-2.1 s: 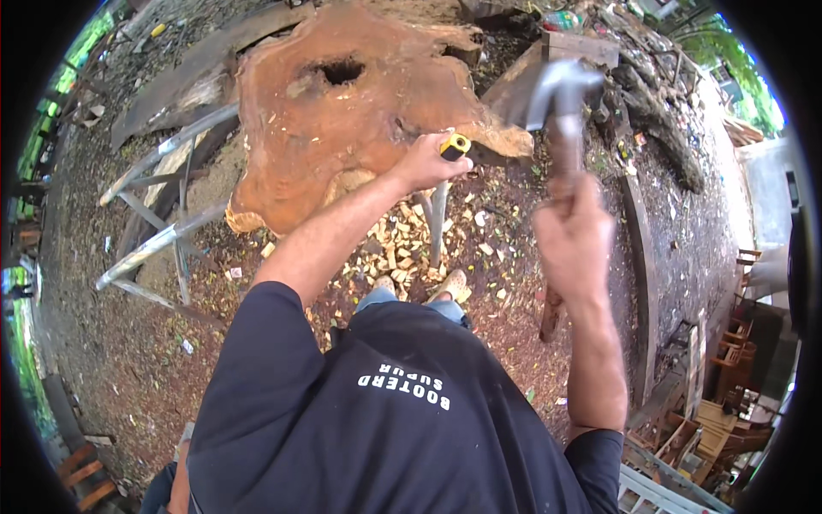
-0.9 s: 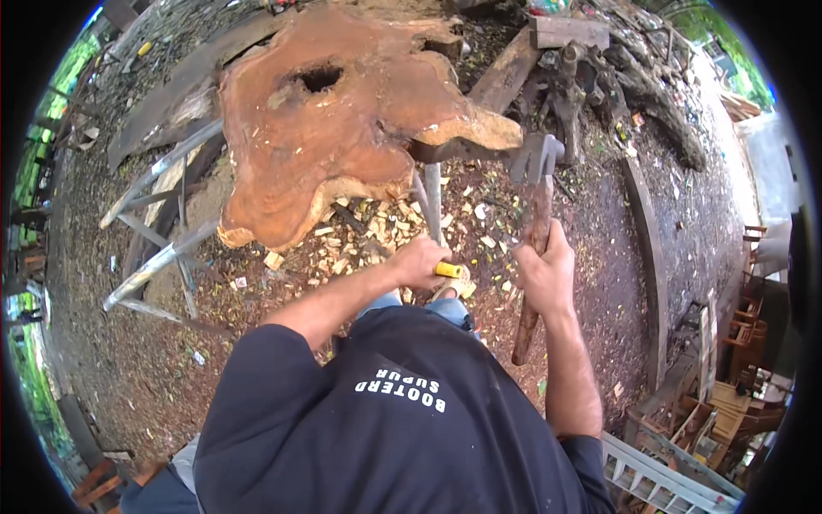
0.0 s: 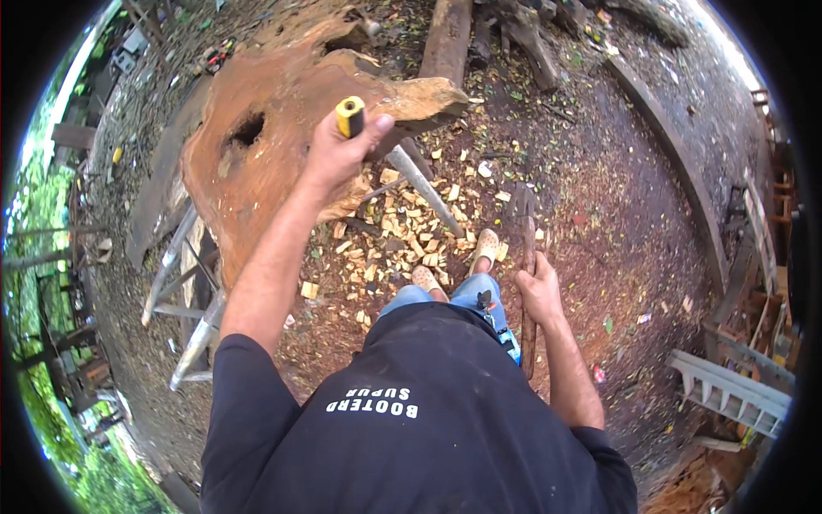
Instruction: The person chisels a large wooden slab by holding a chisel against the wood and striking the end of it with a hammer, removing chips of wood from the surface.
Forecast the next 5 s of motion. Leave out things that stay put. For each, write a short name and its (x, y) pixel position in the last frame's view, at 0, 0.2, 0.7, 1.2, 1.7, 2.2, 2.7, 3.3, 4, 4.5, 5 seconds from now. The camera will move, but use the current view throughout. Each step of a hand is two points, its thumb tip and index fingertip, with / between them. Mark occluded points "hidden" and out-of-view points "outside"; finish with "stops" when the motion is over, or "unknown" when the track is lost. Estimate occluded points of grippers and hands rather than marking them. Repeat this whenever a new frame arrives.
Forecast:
yellow and black chisel: (351, 126) (352, 130) (362, 136) (366, 126) (354, 119) (351, 130) (351, 130) (344, 132) (367, 163) (394, 165) (365, 139)
claw hammer with wooden handle: (528, 263) (523, 259) (510, 229) (478, 183) (464, 117) (422, 139) (419, 136) (392, 99) (418, 157) (499, 185) (502, 154)
left hand: (388, 120)/(371, 123) (388, 123)/(372, 124) (395, 132)/(374, 135) (397, 119)/(375, 121) (387, 112)/(371, 123) (379, 125)/(371, 131) (384, 121)/(371, 135) (372, 123)/(370, 132) (393, 164)/(388, 158) (433, 167)/(417, 162) (404, 135)/(385, 141)
right hand: (518, 268)/(520, 264) (511, 259)/(513, 255) (502, 234)/(506, 226) (473, 196)/(472, 181) (456, 130)/(460, 114) (413, 141)/(429, 125) (410, 137)/(425, 119) (393, 129)/(414, 112) (416, 170)/(430, 153) (495, 191)/(496, 182) (494, 172)/(493, 153)

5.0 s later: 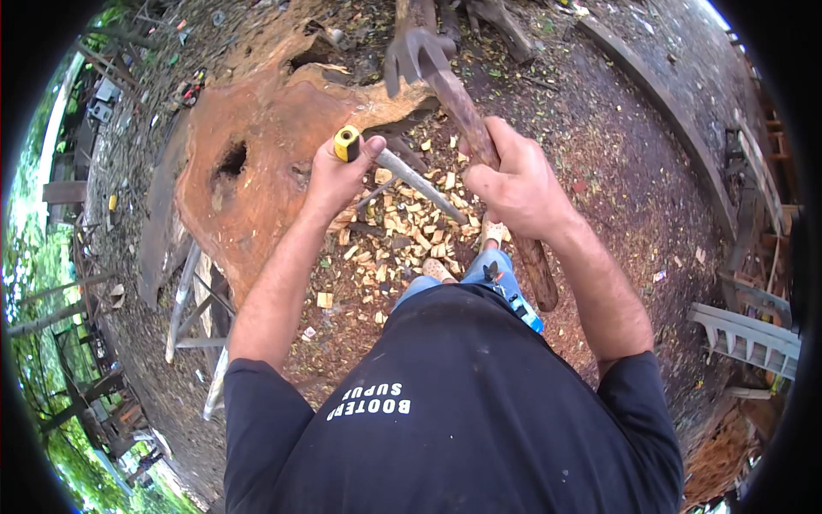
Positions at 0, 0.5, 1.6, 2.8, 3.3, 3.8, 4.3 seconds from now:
yellow and black chisel: (347, 150) (346, 157) (394, 215) (441, 180) (415, 172) (380, 156) (332, 161)
claw hammer with wooden handle: (483, 145) (461, 158) (474, 186) (528, 225) (490, 209) (462, 170) (391, 165)
left hand: (385, 139)/(367, 149) (381, 147)/(364, 155) (422, 211)/(399, 210) (437, 180)/(429, 171) (420, 167)/(407, 163) (401, 148)/(387, 145) (362, 148)/(355, 148)
right hand: (477, 165)/(474, 145) (462, 178)/(457, 157) (474, 215)/(479, 193) (508, 229)/(503, 211) (495, 223)/(491, 210) (469, 193)/(473, 179) (400, 191)/(412, 161)

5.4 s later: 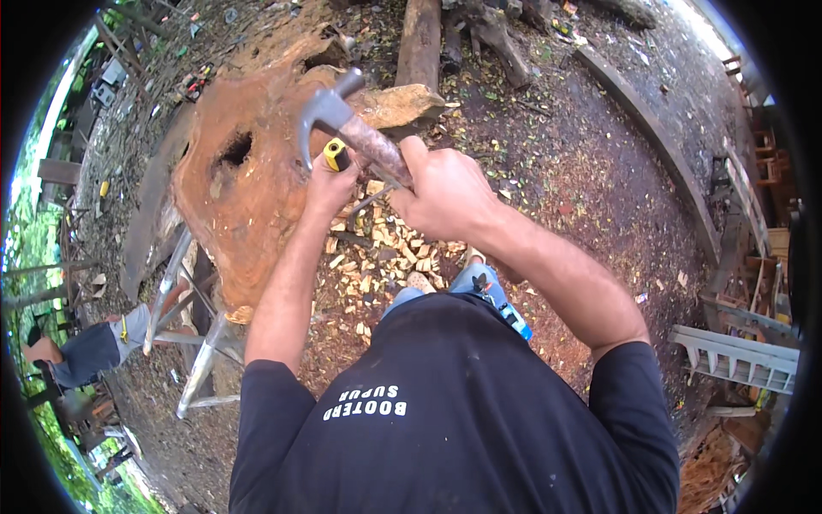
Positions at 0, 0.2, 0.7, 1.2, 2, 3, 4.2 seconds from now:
yellow and black chisel: (337, 159) (332, 164) (264, 164) (382, 260) (424, 185) (412, 168) (408, 171)
claw hammer with wooden handle: (399, 166) (397, 182) (477, 214) (517, 284) (525, 232) (500, 188) (478, 187)
left hand: (362, 152)/(358, 153) (364, 159)/(359, 156) (296, 139)/(289, 148) (392, 261)/(385, 243) (436, 191)/(437, 168) (419, 168)/(416, 155) (417, 165)/(413, 156)
right hand: (405, 188)/(417, 163) (401, 195)/(412, 172) (469, 223)/(475, 208) (507, 279)/(510, 275) (514, 230)/(514, 229) (491, 184)/(486, 180) (487, 185)/(485, 181)

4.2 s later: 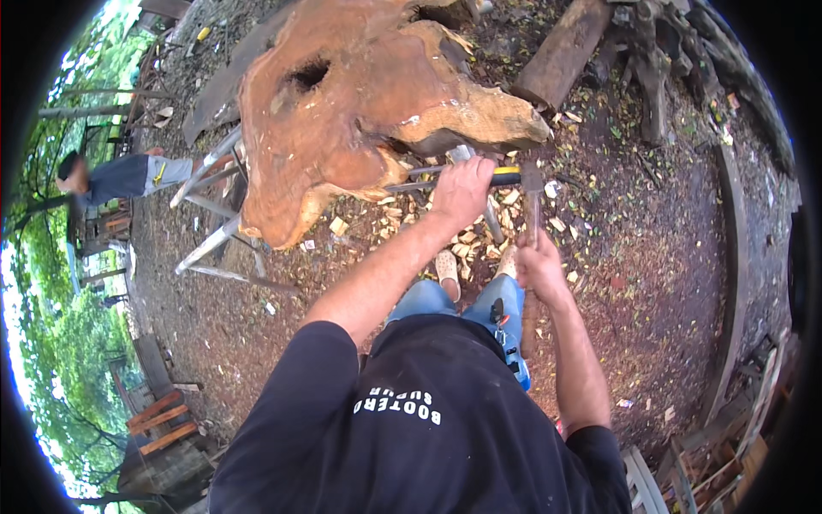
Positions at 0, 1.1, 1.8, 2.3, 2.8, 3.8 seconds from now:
yellow and black chisel: (475, 179) (466, 176) (394, 219) (374, 201) (354, 196) (304, 208)
claw hammer with wooden handle: (532, 238) (524, 238) (583, 267) (568, 273) (578, 286) (571, 284)
left hand: (488, 178)/(488, 167) (475, 172)/(476, 163) (410, 206)/(388, 204) (399, 190)/(357, 185) (366, 185)/(354, 180) (318, 207)/(314, 191)
right hand: (542, 242)/(543, 236) (517, 237)/(515, 228) (563, 261)/(561, 261) (555, 269)/(558, 272) (566, 280)/(568, 282) (558, 279)/(563, 279)

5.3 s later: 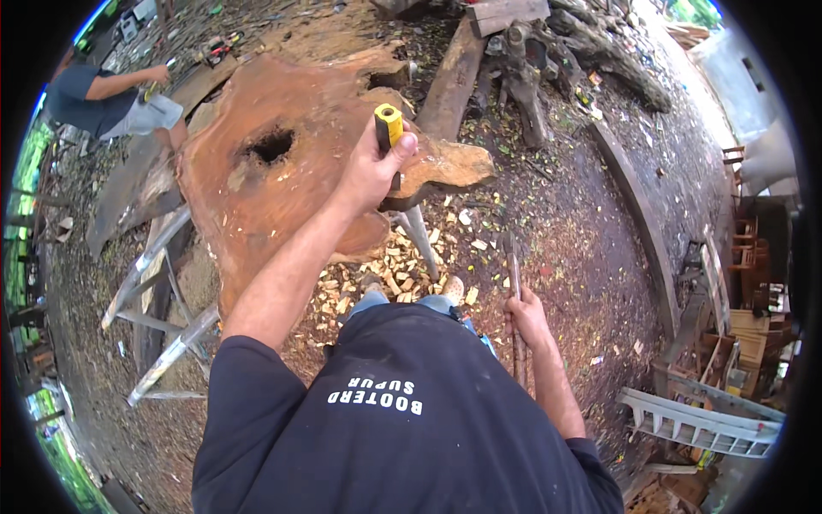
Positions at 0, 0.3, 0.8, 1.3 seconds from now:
yellow and black chisel: (389, 141) (395, 147) (404, 154) (410, 149)
claw hammer with wooden handle: (518, 302) (563, 254) (476, 173) (470, 174)
left hand: (411, 129)/(407, 127) (412, 156)/(404, 142) (424, 155)/(404, 142) (425, 152)/(409, 132)
right hand: (508, 297)/(508, 293) (551, 263)/(552, 253) (485, 179)/(497, 166) (486, 175)/(494, 159)

